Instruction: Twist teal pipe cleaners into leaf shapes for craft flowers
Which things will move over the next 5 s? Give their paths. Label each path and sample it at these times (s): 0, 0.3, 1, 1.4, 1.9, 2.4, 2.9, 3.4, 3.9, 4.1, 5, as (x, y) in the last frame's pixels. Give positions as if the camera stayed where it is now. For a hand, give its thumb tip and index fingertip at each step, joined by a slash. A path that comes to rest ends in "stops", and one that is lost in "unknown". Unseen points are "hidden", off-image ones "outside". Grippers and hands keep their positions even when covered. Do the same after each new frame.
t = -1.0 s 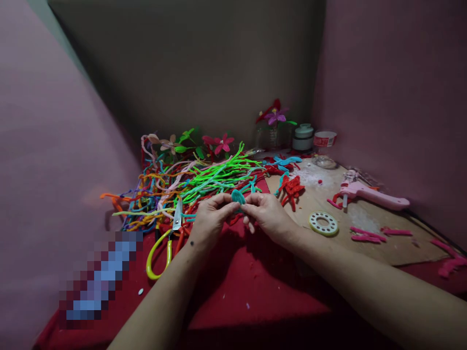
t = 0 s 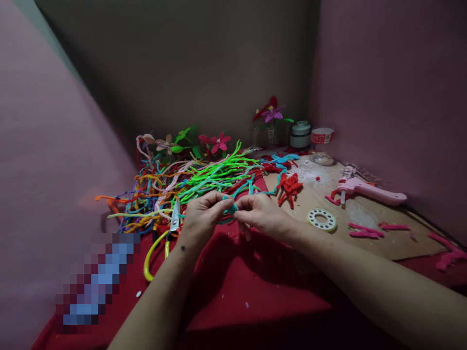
teal pipe cleaner leaf: (231, 205) (231, 206) (231, 206) (233, 210) (235, 211) (232, 206) (234, 205) (245, 192) (249, 186) (248, 188) (238, 199)
left hand: (233, 202)/(232, 206) (235, 207)/(235, 210) (238, 209)/(236, 211) (230, 203)/(232, 201) (230, 208)/(231, 208) (235, 207)/(233, 208) (238, 207)/(235, 210) (236, 207)/(232, 215) (250, 210)/(246, 215) (256, 211)/(249, 217) (235, 202)/(233, 203)
right hand: (237, 218)/(239, 223) (238, 219)/(239, 224) (237, 220)/(241, 224) (238, 222)/(244, 226) (239, 223)/(245, 227) (240, 221)/(243, 224) (237, 218)/(240, 220) (239, 202)/(248, 207) (243, 195)/(253, 198) (242, 197)/(250, 200) (236, 207)/(244, 212)

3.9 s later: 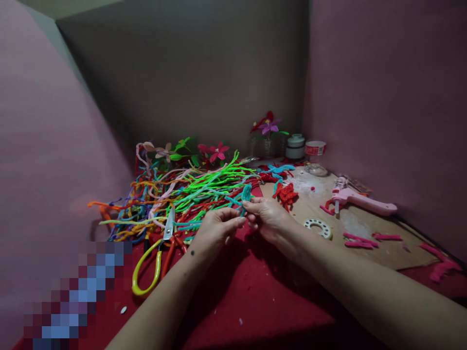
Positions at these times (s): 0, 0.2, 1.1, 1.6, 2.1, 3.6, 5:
teal pipe cleaner leaf: (246, 194) (245, 197) (236, 207) (235, 211) (237, 210) (250, 196) (247, 198)
yellow and red handled scissors: (166, 240) (166, 240) (166, 240) (166, 240) (166, 240) (166, 240) (171, 228)
left hand: (247, 218)/(242, 224) (253, 220)/(246, 226) (232, 210)/(230, 211) (237, 215)/(238, 220) (229, 203)/(231, 207) (236, 208)/(233, 214) (175, 245)/(171, 230)
right hand: (240, 204)/(250, 207) (239, 205)/(247, 209) (233, 215)/(240, 221) (237, 224)/(244, 229) (235, 219)/(245, 224) (240, 203)/(245, 209) (242, 205)/(249, 206)

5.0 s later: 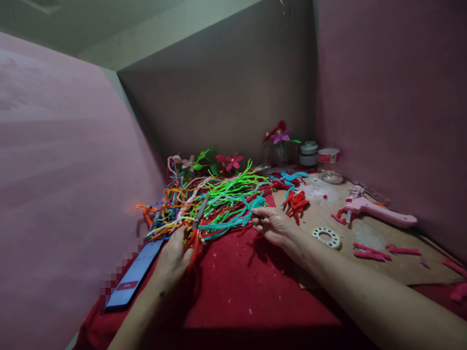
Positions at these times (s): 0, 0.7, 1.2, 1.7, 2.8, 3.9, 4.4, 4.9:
teal pipe cleaner leaf: (258, 204) (252, 206) (249, 214) (249, 218) (340, 211) stops
yellow and red handled scissors: (195, 228) (222, 236) (229, 242) (230, 242) (177, 234) stops
left hand: (198, 242)/(195, 230) (215, 253)/(221, 225) (220, 252)/(232, 229) (223, 257)/(231, 253) (247, 213)/(246, 221) (251, 200)/(254, 202) (154, 271)/(158, 265) (214, 222)/(218, 220)
right hand: (252, 211)/(259, 212) (249, 215)/(258, 219) (246, 225)/(251, 224) (242, 226)/(250, 226) (243, 221)/(249, 226) (250, 222)/(250, 228) (246, 223)/(247, 232) (242, 226)/(244, 236)

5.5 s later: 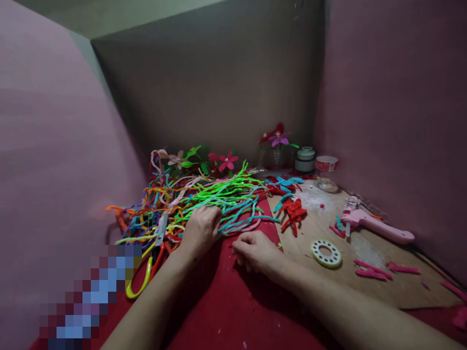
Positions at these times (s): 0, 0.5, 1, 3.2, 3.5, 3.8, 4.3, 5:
long teal pipe cleaner: (248, 222) (244, 224) (251, 226) (267, 278) (240, 252) (257, 280) (261, 272) (228, 219)
left hand: (219, 218)/(220, 222) (227, 232)/(227, 237) (226, 244)/(232, 248) unknown
right hand: (233, 246)/(234, 253) (255, 208)/(253, 212) (281, 186)/(282, 186) (280, 189)/(283, 187) (267, 197)/(262, 192) (254, 208)/(246, 213) (246, 221)/(248, 232) (238, 237)/(234, 251)

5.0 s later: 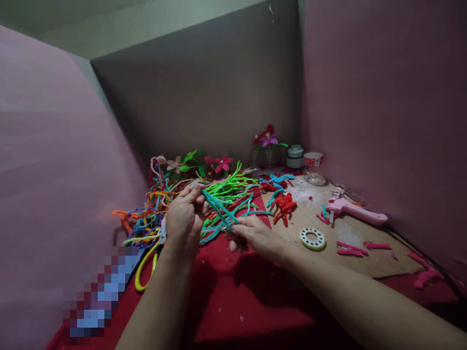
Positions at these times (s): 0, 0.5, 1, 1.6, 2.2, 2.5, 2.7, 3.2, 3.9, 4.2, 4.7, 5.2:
long teal pipe cleaner: (221, 211) (227, 214) (223, 212) (222, 199) (220, 197) (221, 197) (221, 198) (222, 197) (223, 201) (230, 205) (245, 198) (244, 198)
left hand: (202, 185)/(201, 187) (211, 189)/(210, 191) (212, 194)/(211, 194) (239, 209)/(240, 214) (237, 209)/(237, 212) (238, 211)/(237, 213) (238, 210)/(236, 212) (239, 210)/(231, 222) (235, 206)/(224, 217) (240, 210)/(229, 220) (250, 224)/(246, 231) (251, 225)/(242, 232)
right hand: (232, 228)/(229, 240) (236, 213)/(228, 228) (233, 229)/(227, 233) (239, 216)/(235, 221) (238, 222)/(238, 219) (240, 216)/(237, 217) (239, 219)/(236, 219) (236, 225)/(235, 225) (234, 230)/(240, 238) (235, 221)/(239, 229) (244, 208)/(246, 212) (244, 209)/(247, 213)

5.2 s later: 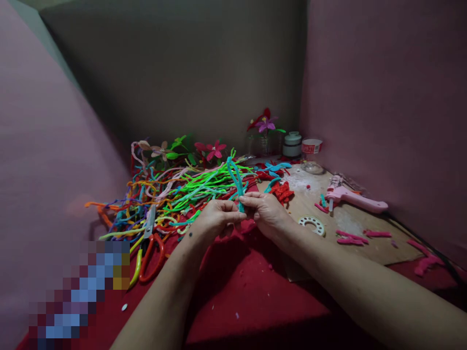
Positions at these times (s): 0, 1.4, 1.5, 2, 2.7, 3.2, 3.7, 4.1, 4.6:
long teal pipe cleaner: (239, 186) (233, 190) (233, 191) (232, 200) (231, 205) (227, 213) (228, 205) (231, 206) (232, 200)
left hand: (247, 215)/(237, 223) (238, 204)/(234, 205) (233, 199)/(230, 200) (228, 197)/(230, 196) (235, 210)/(239, 212) (232, 219)/(222, 226) (230, 206)/(229, 202) (233, 208)/(228, 213) (233, 201)/(229, 207)
right hand: (239, 199)/(243, 203) (237, 202)/(240, 207) (237, 203)/(239, 208) (235, 208)/(239, 211) (236, 213)/(237, 215) (236, 218)/(239, 228) (236, 207)/(240, 214) (233, 212)/(238, 218) (235, 208)/(235, 213)

